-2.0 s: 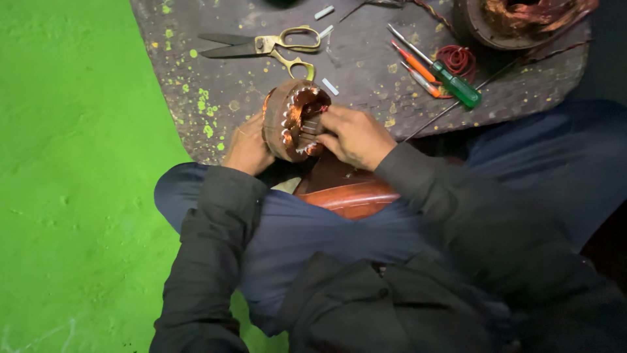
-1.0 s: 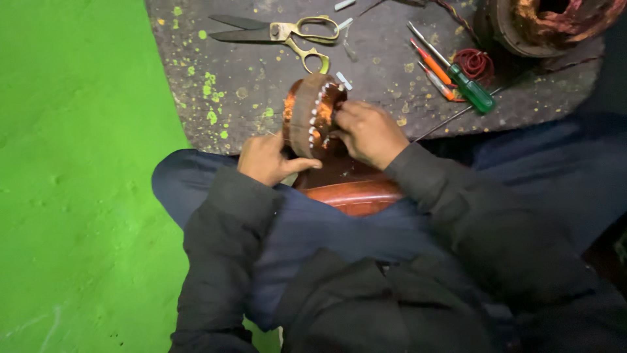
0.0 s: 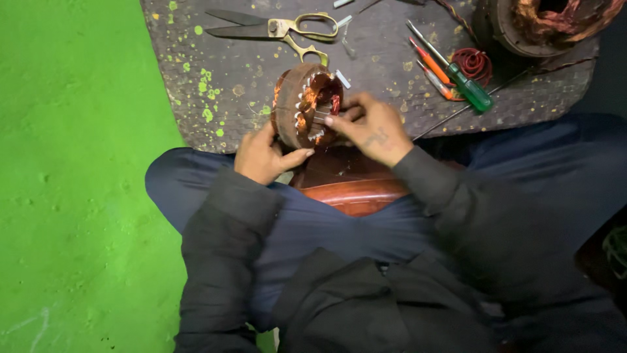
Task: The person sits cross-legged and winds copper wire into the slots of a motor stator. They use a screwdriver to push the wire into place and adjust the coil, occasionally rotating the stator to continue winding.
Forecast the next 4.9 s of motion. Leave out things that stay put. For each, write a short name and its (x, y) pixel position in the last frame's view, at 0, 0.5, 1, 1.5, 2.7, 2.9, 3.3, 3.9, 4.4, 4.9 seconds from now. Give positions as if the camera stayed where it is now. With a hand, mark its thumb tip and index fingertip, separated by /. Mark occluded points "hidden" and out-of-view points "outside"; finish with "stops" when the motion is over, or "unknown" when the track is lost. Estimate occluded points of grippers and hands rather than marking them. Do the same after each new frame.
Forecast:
left hand: (311, 152)/(289, 122) (308, 151)/(290, 118) (304, 151)/(285, 105) (303, 148)/(288, 111) (315, 151)/(285, 100) (315, 153)/(282, 101) (317, 153)/(282, 103) (325, 155)/(286, 118) stops
right hand: (330, 124)/(346, 107) (331, 114)/(340, 104) (332, 123)/(338, 110) (331, 125)/(331, 114) (330, 130)/(335, 121) (338, 130)/(337, 125) (352, 121)/(357, 108) (334, 126)/(335, 105) (337, 141)/(333, 130) (346, 142)/(334, 128)

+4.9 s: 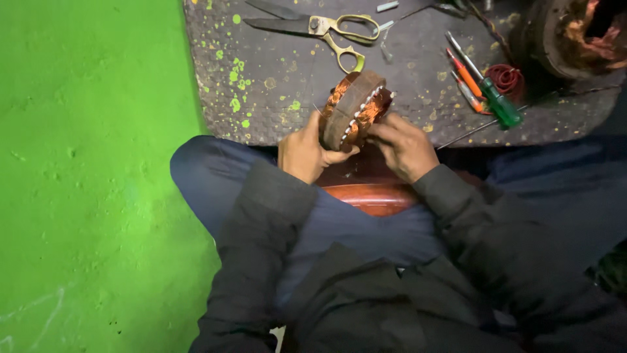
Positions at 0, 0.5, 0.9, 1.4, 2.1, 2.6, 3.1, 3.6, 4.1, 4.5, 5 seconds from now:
small copper-wound motor stator: (356, 111) (357, 116) (359, 110) (360, 105) (364, 107) (359, 101) (367, 107) (394, 93) (385, 92) (387, 95) (382, 99)
left hand: (358, 153)/(321, 118) (354, 157)/(327, 118) (355, 153)/(323, 108) (355, 149)/(330, 101) (350, 151)/(330, 98) (356, 146)/(324, 97) (377, 154)/(335, 120) (371, 152)/(364, 137) (366, 128)/(371, 110) (374, 135)/(368, 105) (354, 130)/(356, 115)
right hand: (379, 143)/(369, 128) (385, 150)/(370, 134) (404, 132)/(406, 115) (381, 142)/(386, 117) (385, 139)/(381, 118) (368, 147)/(371, 124) (389, 138)/(390, 121) (435, 46)/(420, 58) (423, 46)/(406, 53) (423, 51)/(408, 57) (415, 56)/(406, 67)

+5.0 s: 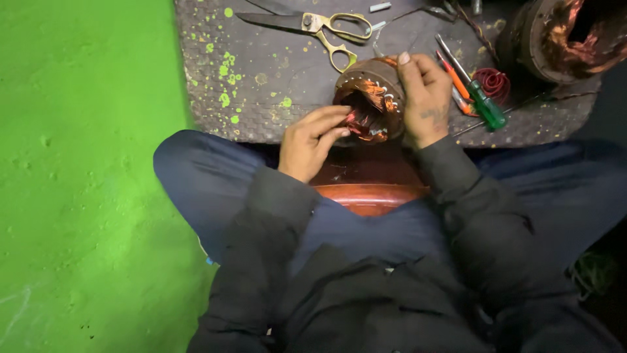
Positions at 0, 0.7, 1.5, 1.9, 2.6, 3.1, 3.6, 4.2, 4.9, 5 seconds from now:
small copper-wound motor stator: (371, 100) (369, 101) (346, 123) (334, 132) (331, 125) (329, 122) (332, 128) (333, 133) stops
left hand: (344, 130)/(347, 115) (342, 116)/(324, 117) (334, 150)/(341, 143) (342, 145)/(350, 122) (327, 148)/(331, 128) (325, 148)/(327, 121) (325, 145)/(325, 132) (325, 143)/(322, 130) (320, 145)/(322, 131) (318, 141)/(319, 132)
right hand: (404, 59)/(395, 70) (402, 62)/(394, 74) (337, 141)/(362, 103) (393, 137)/(388, 116) (354, 139)/(351, 128) (364, 123)/(360, 114) (363, 131)/(357, 119) (365, 149)/(366, 136) (367, 150)/(362, 141) (368, 151)/(363, 142)

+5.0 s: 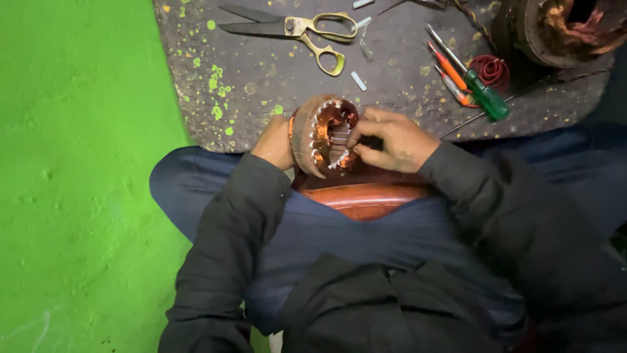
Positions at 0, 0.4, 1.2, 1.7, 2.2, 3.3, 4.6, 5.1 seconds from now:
small copper-wound motor stator: (324, 135) (324, 129) (316, 117) (313, 106) (314, 112) (319, 114) (320, 117) (327, 119)
left hand: (312, 143)/(313, 133) (302, 144)/(306, 127) (280, 118)/(291, 105) (299, 117)/(292, 95) (296, 108)/(298, 102) (305, 104)/(305, 87) (304, 110)/(306, 91) (315, 112)/(317, 94)
right hand: (360, 152)/(353, 143) (357, 156)/(354, 134) (352, 131)/(351, 119) (353, 129)/(353, 118) (358, 133)/(346, 118) (348, 113)/(358, 105) (351, 120)/(350, 105) (352, 122)/(357, 104)

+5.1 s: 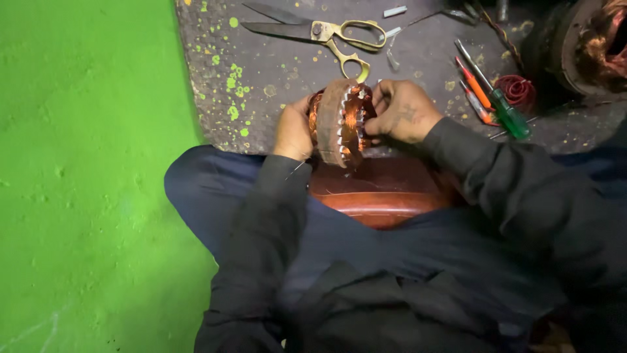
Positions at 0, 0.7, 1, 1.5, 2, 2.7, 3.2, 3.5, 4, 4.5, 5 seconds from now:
small copper-wound motor stator: (341, 124) (344, 121) (353, 115) (352, 104) stops
green-handled screwdriver: (497, 97) (497, 97) (497, 97) (496, 87) (503, 88) (498, 84) (433, 162) (415, 154) (417, 155) (420, 151) (419, 148)
left hand: (329, 116)/(332, 98) (359, 174)/(347, 128) (357, 165)/(338, 128) (343, 154)/(322, 109) (342, 152)/(329, 104) (345, 147)/(336, 95) (340, 147)/(330, 97) (342, 147)/(331, 98) (344, 150)/(331, 100) (343, 153)/(326, 106) (348, 146)/(326, 101)
right hand: (368, 129)/(374, 111) (366, 124)/(373, 110) (399, 117)/(398, 99) (493, 97)/(500, 91) (501, 90)/(510, 80) (494, 92)/(507, 75) (415, 157)/(399, 127) (395, 154)/(377, 126) (396, 154)/(379, 126) (397, 147)/(379, 126) (399, 143)/(382, 124)

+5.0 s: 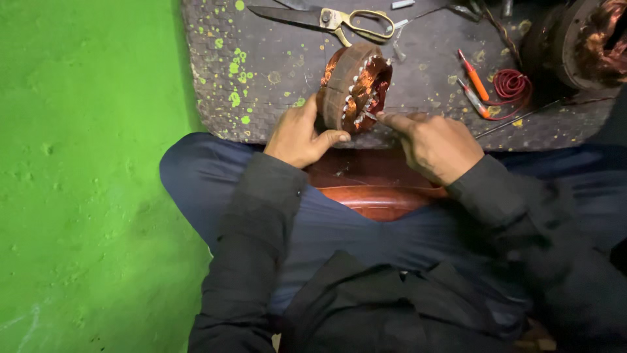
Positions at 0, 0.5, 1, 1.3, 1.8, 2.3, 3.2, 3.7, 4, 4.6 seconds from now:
small copper-wound motor stator: (356, 89) (356, 87) (355, 89) (354, 89) (350, 91) (349, 91) (348, 94) (346, 93) (344, 94) (359, 104)
green-handled screwdriver: (419, 139) (419, 136) (443, 150) (470, 136) (474, 118) (485, 65) (484, 76) stops
left hand: (349, 135)/(329, 90) (347, 131)/(324, 94) (346, 133)/(328, 90) (346, 136)/(331, 94) (342, 137)/(327, 93) (342, 140)/(326, 93) (345, 142)/(323, 102) (340, 141)/(324, 101) (348, 141)/(324, 100) (315, 113)/(312, 93)
right hand: (400, 133)/(384, 115) (408, 139)/(385, 115) (443, 120)/(425, 94) (534, 87)/(457, 73) (484, 93)/(457, 76) (470, 66)/(458, 50) (371, 143)/(367, 117) (367, 133)/(368, 114) (380, 124)/(374, 102) (390, 117)/(382, 99)

